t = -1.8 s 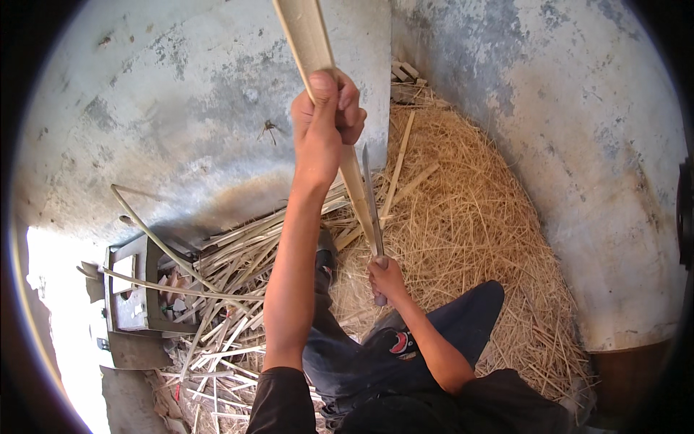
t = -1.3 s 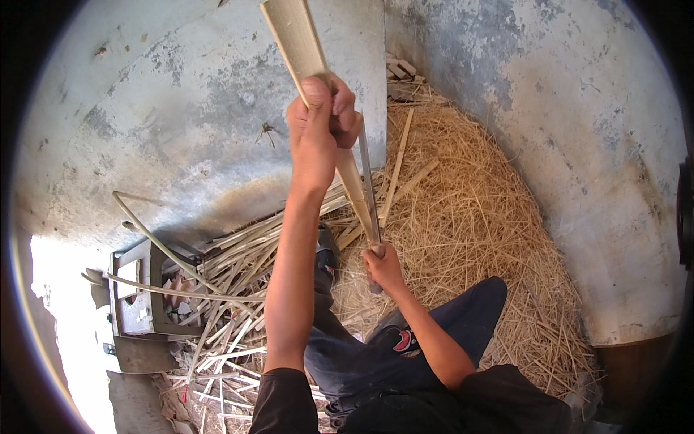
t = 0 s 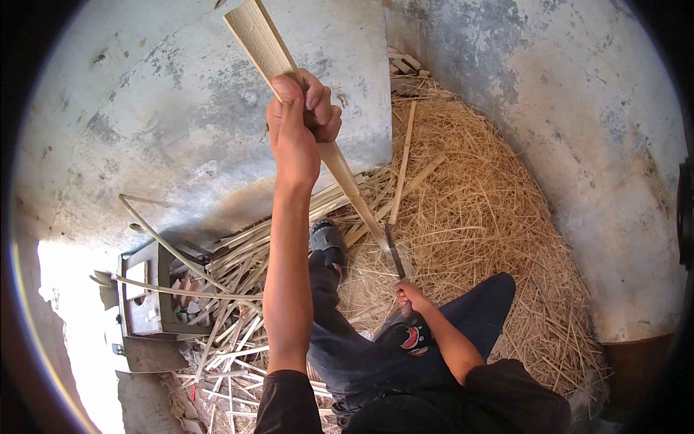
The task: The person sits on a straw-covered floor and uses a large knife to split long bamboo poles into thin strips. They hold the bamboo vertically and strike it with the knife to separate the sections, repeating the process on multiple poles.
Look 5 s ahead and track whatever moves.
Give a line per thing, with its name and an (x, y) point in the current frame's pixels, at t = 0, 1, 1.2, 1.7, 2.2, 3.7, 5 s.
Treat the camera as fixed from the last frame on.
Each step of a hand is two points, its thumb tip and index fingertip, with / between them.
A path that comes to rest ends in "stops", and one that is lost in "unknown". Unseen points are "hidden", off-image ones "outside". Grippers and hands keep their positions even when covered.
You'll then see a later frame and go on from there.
long split bamboo strip: (333, 161) (317, 163) (311, 162) (308, 163) (305, 165) (334, 165) (325, 161)
large knife: (398, 266) (399, 279) (398, 273) (398, 271) (414, 270) (357, 197) (369, 230)
left hand: (271, 75)/(307, 107) (243, 83)/(277, 107) (234, 85)/(269, 107) (230, 85)/(263, 106) (227, 88)/(260, 109) (273, 72)/(307, 97) (261, 75)/(296, 98)
right hand: (395, 283)/(398, 289) (401, 294)/(407, 299) (401, 287)/(401, 298) (402, 293)/(411, 292) (418, 282)/(413, 294) (363, 245)/(362, 262) (368, 259)/(369, 264)

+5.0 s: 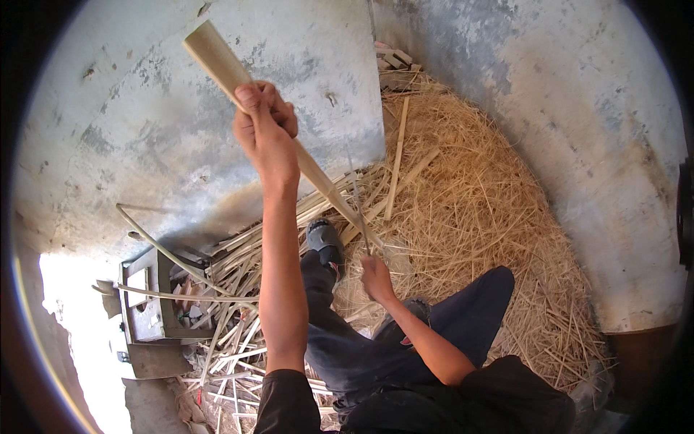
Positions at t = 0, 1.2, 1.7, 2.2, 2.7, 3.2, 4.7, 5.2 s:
long split bamboo strip: (307, 164) (311, 165) (303, 168) (295, 171) (291, 168) (285, 170) (268, 230) (244, 270)
large knife: (363, 228) (379, 254) (379, 255) (393, 266) (395, 269) (398, 280) (413, 272) (442, 261)
left hand: (238, 83)/(276, 103) (239, 79)/(276, 101) (231, 86)/(264, 104) (214, 94)/(251, 110) (210, 93)/(244, 109) (203, 99)/(233, 113) (157, 211)/(196, 208) (83, 304)/(101, 292)
right hand: (364, 257)/(365, 262) (382, 280)/(384, 286) (382, 279)/(383, 289) (396, 281)/(395, 292) (398, 280)/(398, 292) (399, 297)/(406, 299) (414, 291)/(415, 299) (434, 291)/(436, 294)

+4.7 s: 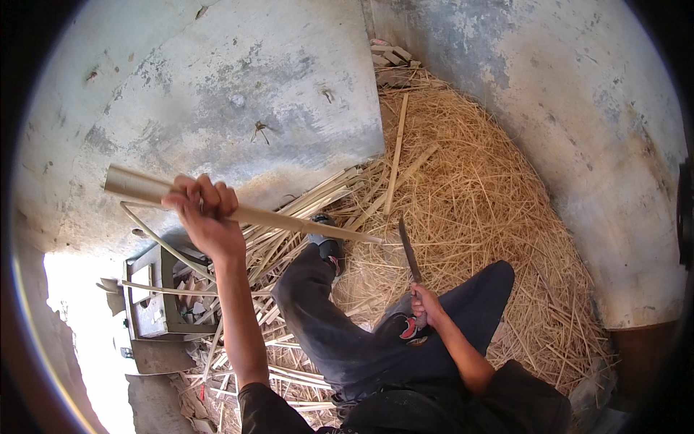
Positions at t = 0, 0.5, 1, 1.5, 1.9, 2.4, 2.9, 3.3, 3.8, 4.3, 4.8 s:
long split bamboo strip: (264, 218) (241, 258) (332, 259) (393, 272) (398, 270) (400, 269) (410, 281) (411, 271) (413, 253) (424, 261) (421, 266)
large knife: (413, 266) (441, 255) (481, 223) (532, 218) (534, 219) (541, 216) (540, 218) (543, 203) (413, 230) (391, 253) (397, 240)
left hand: (159, 199)/(196, 198) (87, 289)/(104, 277) (164, 337)/(176, 334) (205, 322)/(214, 322) (222, 313)/(233, 302) (304, 335)/(303, 337) (358, 322)/(354, 305) (375, 324)/(362, 312) (395, 304)/(389, 301) (400, 300)/(401, 303) (397, 302)/(401, 309)
right hand: (414, 285)/(414, 293) (433, 284)/(436, 288) (462, 253)/(458, 258) (508, 228)/(509, 235) (508, 227)/(513, 234) (513, 223)/(519, 228) (509, 222)/(514, 231) (518, 237)/(513, 241) (448, 277)/(463, 263) (433, 286)/(449, 267) (435, 277)/(449, 261)

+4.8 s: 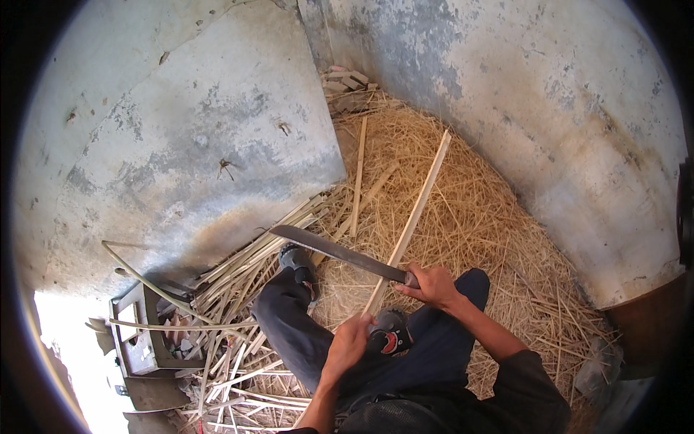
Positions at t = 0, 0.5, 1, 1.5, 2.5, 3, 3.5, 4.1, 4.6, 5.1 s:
long split bamboo strip: (384, 281) (381, 276) (379, 275) (382, 284) (372, 304) (352, 301) (347, 286) (379, 276) (368, 273) (362, 277)
large knife: (358, 259) (346, 266) (345, 263) (360, 253) (399, 219) (489, 176) (467, 216) (459, 171) (479, 180) (477, 181)
left hand: (365, 318)/(372, 324) (362, 315)/(370, 324) (362, 311)/(370, 320) (363, 321)/(370, 331) (345, 351)/(347, 360) (308, 378)/(313, 388) (331, 360)/(325, 355) (360, 340)/(354, 333) (318, 356)/(289, 337) (309, 345)/(288, 337)
right hand: (399, 290)/(412, 273) (388, 297)/(402, 281) (385, 296)/(401, 279) (401, 275)/(414, 261) (424, 247)/(434, 242) (489, 192)/(493, 208) (461, 239)/(463, 255) (418, 207)/(425, 212) (442, 191)/(442, 195) (445, 192)/(440, 193)

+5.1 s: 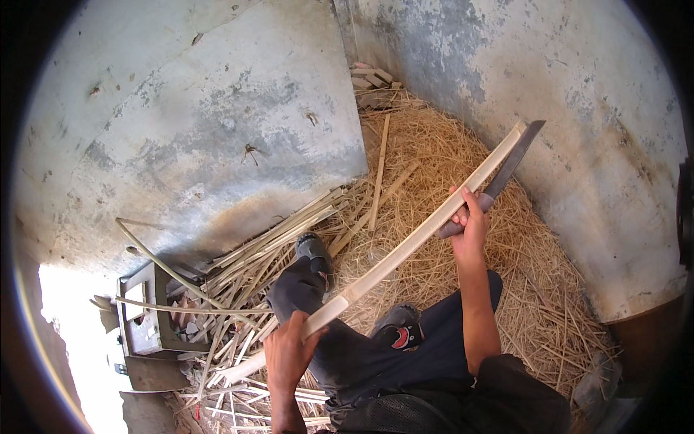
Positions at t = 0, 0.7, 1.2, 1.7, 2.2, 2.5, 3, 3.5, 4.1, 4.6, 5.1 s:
long split bamboo strip: (385, 266) (337, 265) (277, 299) (275, 192) (306, 163) (303, 144) (317, 145) (355, 145) (341, 143) stops
large knife: (499, 180) (391, 229) (436, 220) (409, 241) (408, 172) (399, 153) (391, 149) (400, 216) (401, 192) (394, 182) (404, 194)
left hand: (325, 332)/(305, 323) (323, 311)/(313, 316) (264, 317)/(250, 316) (303, 206)/(301, 211) (338, 201)/(336, 205) (363, 160)/(357, 139) (258, 19)/(297, 53) (323, 24)/(335, 75) (304, 31)/(314, 80) (317, 26)/(324, 77) (319, 25)/(324, 76)
right hand: (468, 189)/(463, 189) (407, 279)/(419, 275) (431, 264)/(437, 271) (410, 286)/(415, 294) (377, 237)/(381, 232) (369, 222)/(376, 223) (370, 211)/(384, 218) (418, 244)/(398, 266) (413, 222)/(396, 244) (409, 214)/(391, 236) (417, 217)/(399, 241)

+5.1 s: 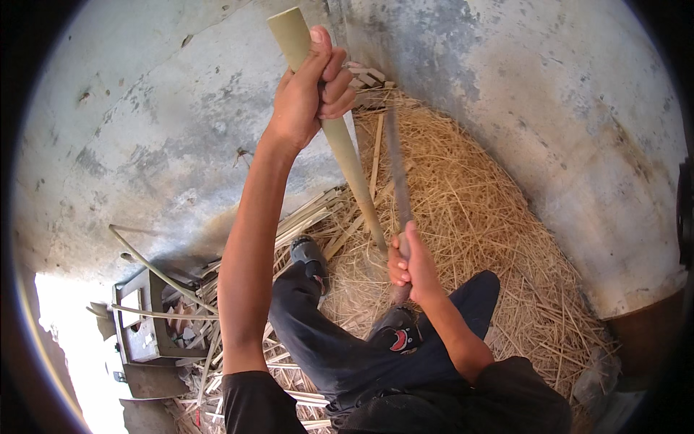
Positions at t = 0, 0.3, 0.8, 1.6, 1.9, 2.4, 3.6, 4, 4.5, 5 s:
long split bamboo strip: (343, 146) (345, 149) (342, 149) (343, 149) (340, 146) (352, 146) (349, 146) (339, 146) (327, 146) (364, 147)
large knife: (401, 197) (377, 203) (391, 199) (406, 215) (404, 204) (436, 180) (439, 170) (441, 177) (431, 179) (400, 206)
left hand: (314, 24)/(319, 78) (323, 23)/(326, 74) (319, 28)/(323, 79) (327, 18)/(325, 68) (326, 13)/(321, 65) (344, 20)/(336, 69) (337, 17)/(333, 65) (320, 21)/(318, 70) (302, 24)/(301, 73) (374, 20)/(365, 67)
right hand: (414, 222)/(396, 246) (401, 226)/(384, 246) (395, 226)/(380, 247) (392, 261)/(401, 264) (387, 256)/(394, 257) (399, 239)/(406, 246) (387, 236)/(400, 239) (409, 225)/(418, 222) (400, 226)/(412, 230) (381, 250)/(393, 250)

